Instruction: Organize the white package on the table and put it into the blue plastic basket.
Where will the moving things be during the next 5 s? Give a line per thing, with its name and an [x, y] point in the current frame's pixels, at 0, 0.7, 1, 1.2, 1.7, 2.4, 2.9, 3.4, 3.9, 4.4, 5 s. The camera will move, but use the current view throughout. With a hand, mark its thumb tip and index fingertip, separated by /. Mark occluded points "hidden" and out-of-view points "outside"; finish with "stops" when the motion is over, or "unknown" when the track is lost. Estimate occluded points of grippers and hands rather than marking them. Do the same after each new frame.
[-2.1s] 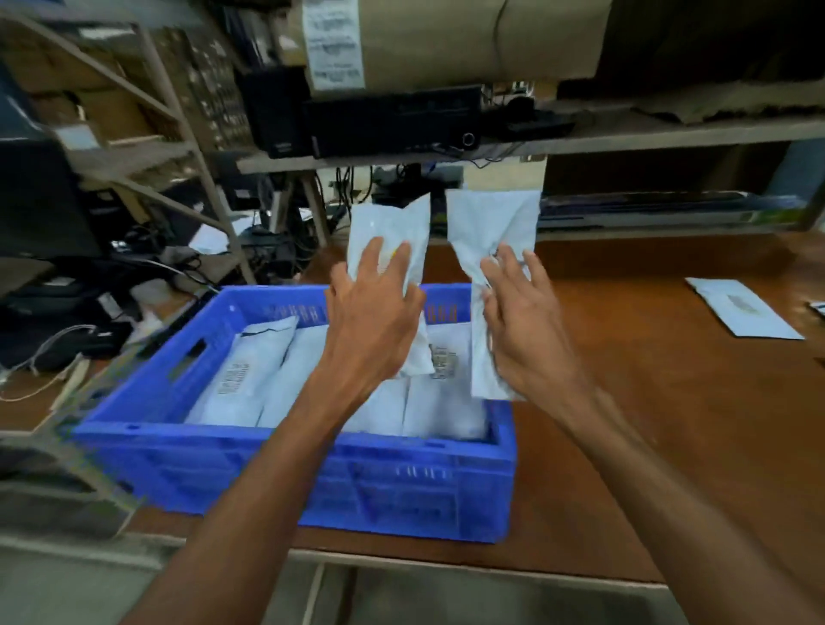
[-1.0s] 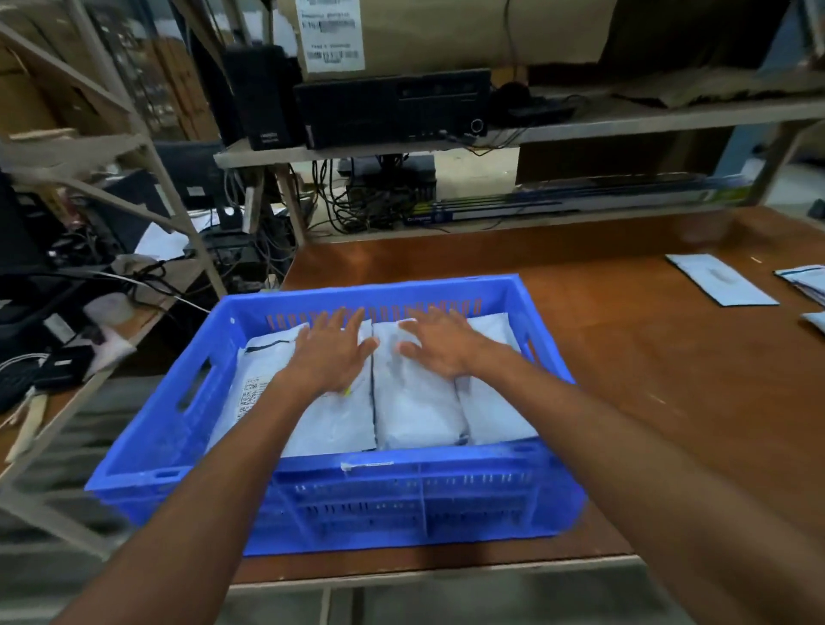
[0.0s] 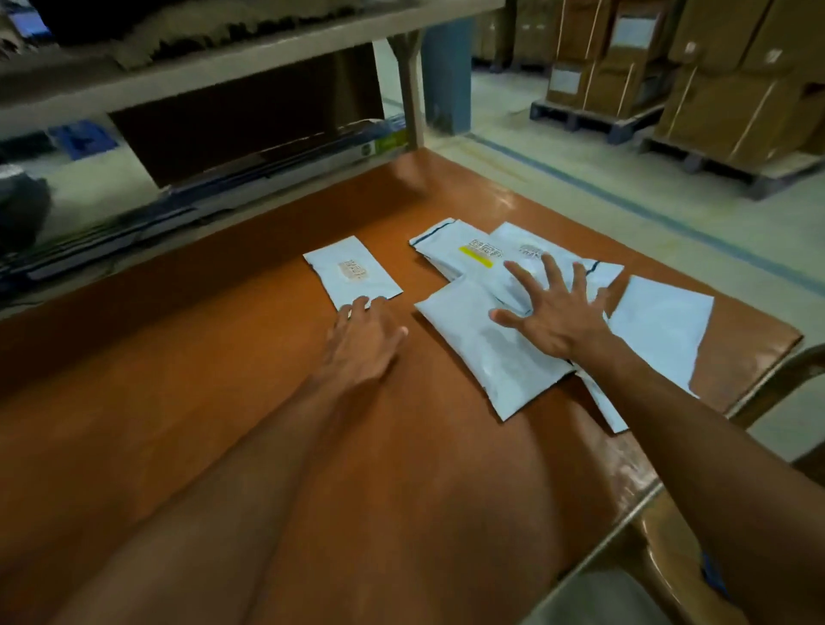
small white package with QR code: [352, 272] [330, 311] [231, 421] [179, 497] outside outside outside outside outside outside outside
puffy white package: [490, 345] [439, 387] [358, 494] [322, 574] [291, 609] [244, 596] hidden outside outside outside outside
white package with yellow mark: [480, 258] [421, 289] [319, 367] [278, 411] [292, 402] stops
long white package with QR code: [599, 387] [537, 353] [479, 449] [458, 515] [438, 472] stops
white package with black stripe: [438, 238] [375, 269] [266, 339] [218, 388] [228, 398] stops
white package with QR code and black stripe: [554, 262] [492, 282] [396, 341] [367, 377] [369, 368] stops
left hand: [407, 326]/[382, 297] [366, 353]/[358, 330] [265, 482]/[250, 440] [211, 578]/[202, 515] outside/[117, 603] outside/[79, 587] unknown
right hand: [492, 310]/[512, 264] [422, 339]/[436, 299] [323, 445]/[334, 383] [278, 515]/[280, 442] outside/[210, 565] [177, 624]/[154, 554] unknown

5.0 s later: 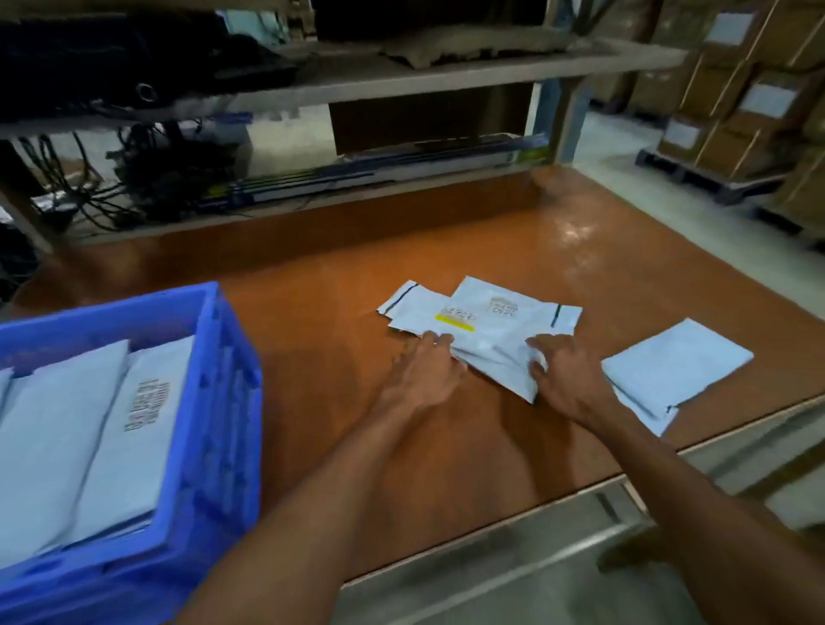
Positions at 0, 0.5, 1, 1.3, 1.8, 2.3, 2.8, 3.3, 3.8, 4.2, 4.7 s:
white package with yellow mark: [458, 322] [440, 329] [378, 393] [378, 390] [375, 369] outside [33, 443] [20, 455] stops
long white package with QR code: [606, 384] [578, 388] [507, 421] [504, 412] [496, 401] [78, 353] [130, 423] [142, 431] stops
flat plain white package: hidden [474, 389] [345, 452] [333, 437] [333, 437] [333, 437] [333, 437] [333, 437] [333, 437] [338, 433] [351, 425]
white package with black stripe: [410, 307] [404, 303] [400, 356] [401, 367] [401, 367] [401, 367] [401, 367] [401, 367] [401, 367] [394, 373] [452, 390]
left hand: [463, 363]/[449, 338] [486, 345]/[466, 346] [412, 416]/[396, 382] [434, 394]/[413, 356] [396, 399]/[396, 367] outside [64, 419]/[73, 375] [75, 399]/[72, 356] [391, 394]/[385, 360] [368, 436]/[353, 403] [366, 427]/[354, 397]
right hand: [532, 363]/[530, 343] [549, 366]/[540, 340] [458, 408]/[461, 370] [477, 408]/[474, 369] [475, 382]/[465, 358] [72, 289]/[82, 255] [104, 405]/[137, 365] [103, 402]/[136, 357] [426, 357]/[424, 351] [383, 417]/[381, 382] [471, 397]/[465, 388]

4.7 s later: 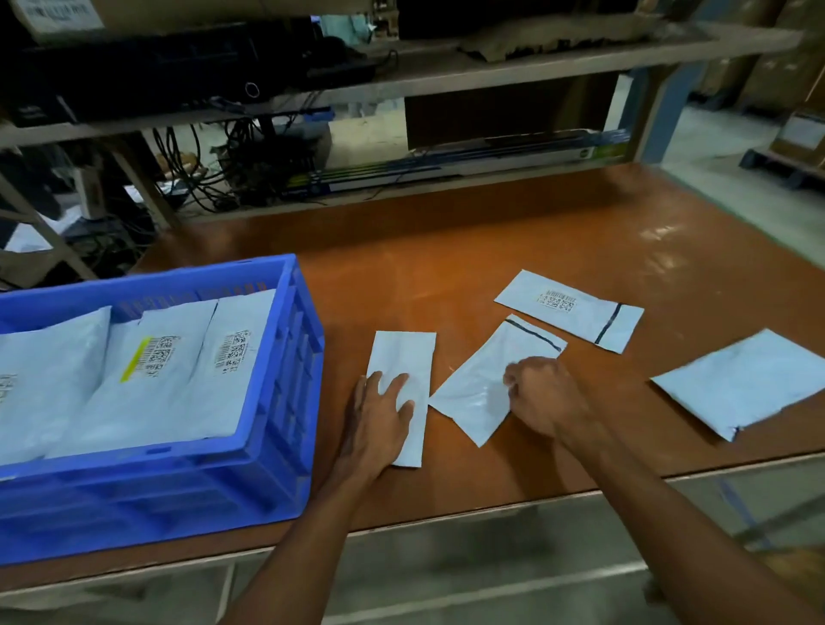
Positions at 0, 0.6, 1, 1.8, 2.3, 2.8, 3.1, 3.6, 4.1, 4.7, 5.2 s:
flat plain white package: [396, 393] [419, 385] [421, 377] [16, 279] [122, 338] [51, 379] [57, 389] [36, 377] stops
white package with black stripe: [496, 378] [505, 399] [500, 390] [150, 292] [189, 346] [80, 378] [100, 381] [94, 373] stops
white package with QR code and black stripe: [569, 309] [569, 309] [569, 309] [569, 309] [569, 309] [569, 309] [569, 309] [569, 309] [569, 309] [559, 309] [471, 369]
wide plain white package: [741, 380] [741, 380] [741, 380] [741, 380] [741, 380] [741, 380] [741, 380] [741, 380] [741, 380] [702, 354] [571, 396]
left hand: [409, 398]/[401, 370] [448, 404]/[428, 362] [436, 400]/[431, 377] outside [82, 361]/[105, 338] [20, 398]/[25, 362] [28, 397]/[41, 354] [77, 301]/[73, 270] [531, 356]/[514, 338] [597, 345]/[602, 316] [469, 394]/[462, 384]
right hand: [513, 382]/[508, 375] [471, 394]/[489, 356] [472, 401]/[485, 365] [91, 290]/[102, 259] [137, 342]/[158, 335] outside/[64, 356] [31, 381]/[70, 334] [125, 263]/[140, 246] [592, 358]/[591, 346] [660, 358]/[677, 341] [552, 409]/[554, 372]

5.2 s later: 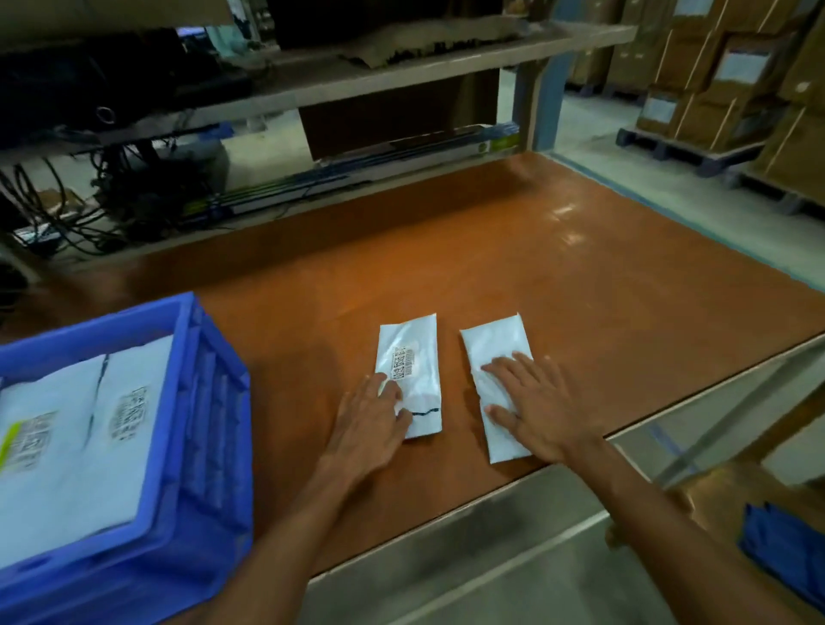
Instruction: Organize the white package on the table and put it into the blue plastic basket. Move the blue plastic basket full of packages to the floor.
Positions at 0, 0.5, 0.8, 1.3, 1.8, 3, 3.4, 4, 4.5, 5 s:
blue plastic basket: [110, 464] [110, 464] [110, 464] [110, 464] [110, 464] [100, 486] [103, 487] [213, 458] outside hidden
white package with QR code and black stripe: [409, 375] [409, 380] [393, 380] outside outside outside stops
wide plain white package: [503, 384] [505, 387] [485, 377] [74, 338] [26, 449] [76, 440] stops
left hand: [407, 403]/[400, 394] [449, 382]/[427, 359] [409, 396]/[406, 362] outside outside outside outside outside [419, 619]/[466, 501] outside
right hand: [487, 401]/[484, 364] [479, 389]/[487, 351] [485, 390]/[470, 355] [77, 345]/[42, 286] outside/[6, 407] [152, 398]/[162, 339] [165, 394]/[166, 343] [321, 452]/[324, 354] unknown

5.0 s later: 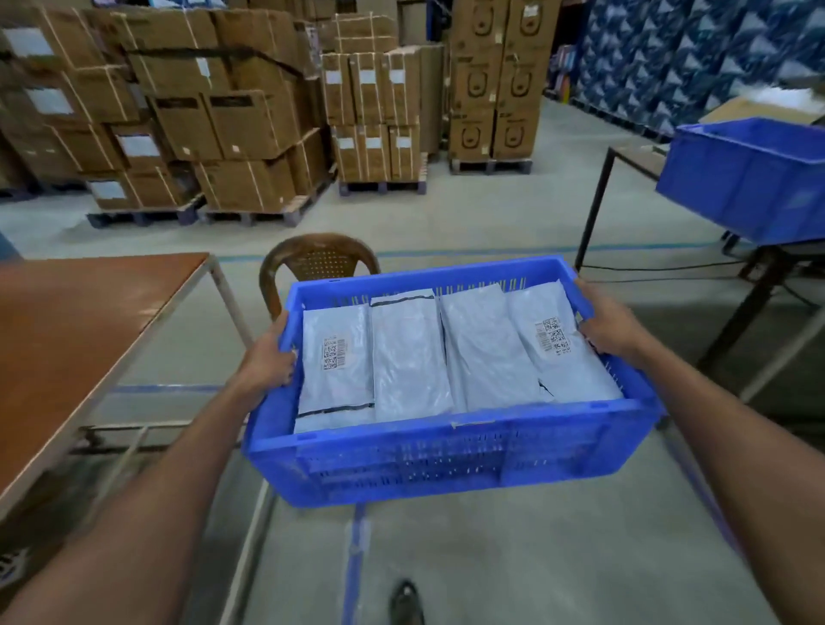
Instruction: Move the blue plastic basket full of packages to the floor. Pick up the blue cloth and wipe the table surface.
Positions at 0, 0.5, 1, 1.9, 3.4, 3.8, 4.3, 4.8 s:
blue plastic basket: [449, 383] [486, 350] [473, 407] [456, 418] [424, 401] [424, 401] [424, 401] hidden
blue cloth: hidden [328, 376] [328, 376] [328, 376] [336, 371] [304, 298] [210, 287] outside
left hand: [287, 358]/[293, 307] [389, 337]/[385, 312] [404, 403]/[402, 381] [408, 417]/[405, 407] [318, 356]/[322, 348] [281, 283]/[287, 276] [166, 263]/[159, 243] outside
right hand: [588, 325]/[576, 281] [573, 335]/[572, 305] [536, 398]/[536, 376] [507, 412]/[507, 400] [331, 353]/[335, 352] [310, 277]/[301, 270] [230, 238]/[194, 230] outside

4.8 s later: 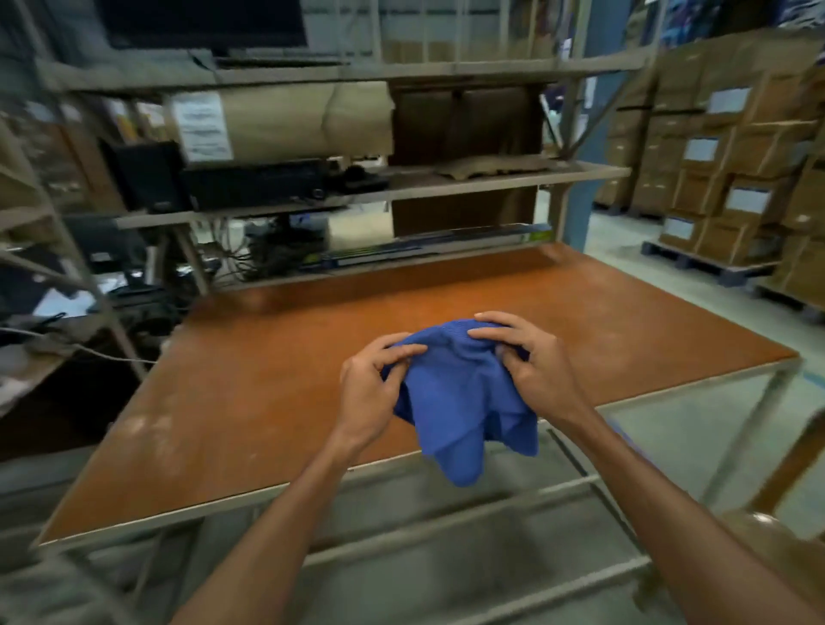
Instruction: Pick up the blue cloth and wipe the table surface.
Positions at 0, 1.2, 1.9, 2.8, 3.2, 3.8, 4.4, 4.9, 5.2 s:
blue cloth: [462, 393] [250, 392] [263, 369] [255, 339] [318, 335] [252, 354] [263, 383] [282, 397] [269, 423]
left hand: [406, 361]/[424, 347] [207, 371]/[200, 356] [184, 366]/[174, 358] [186, 359]/[176, 349] [188, 361]/[178, 351] [190, 369]/[179, 357] [184, 373]/[178, 361] [166, 401]/[167, 386] [158, 412]/[166, 396]
right hand: [503, 352]/[473, 335] [235, 347]/[234, 338] [217, 355]/[226, 338] [216, 331]/[224, 317] [274, 324]/[289, 312] [218, 343]/[217, 331] [218, 373]/[218, 357] [224, 388]/[238, 369] [203, 417]/[218, 394]

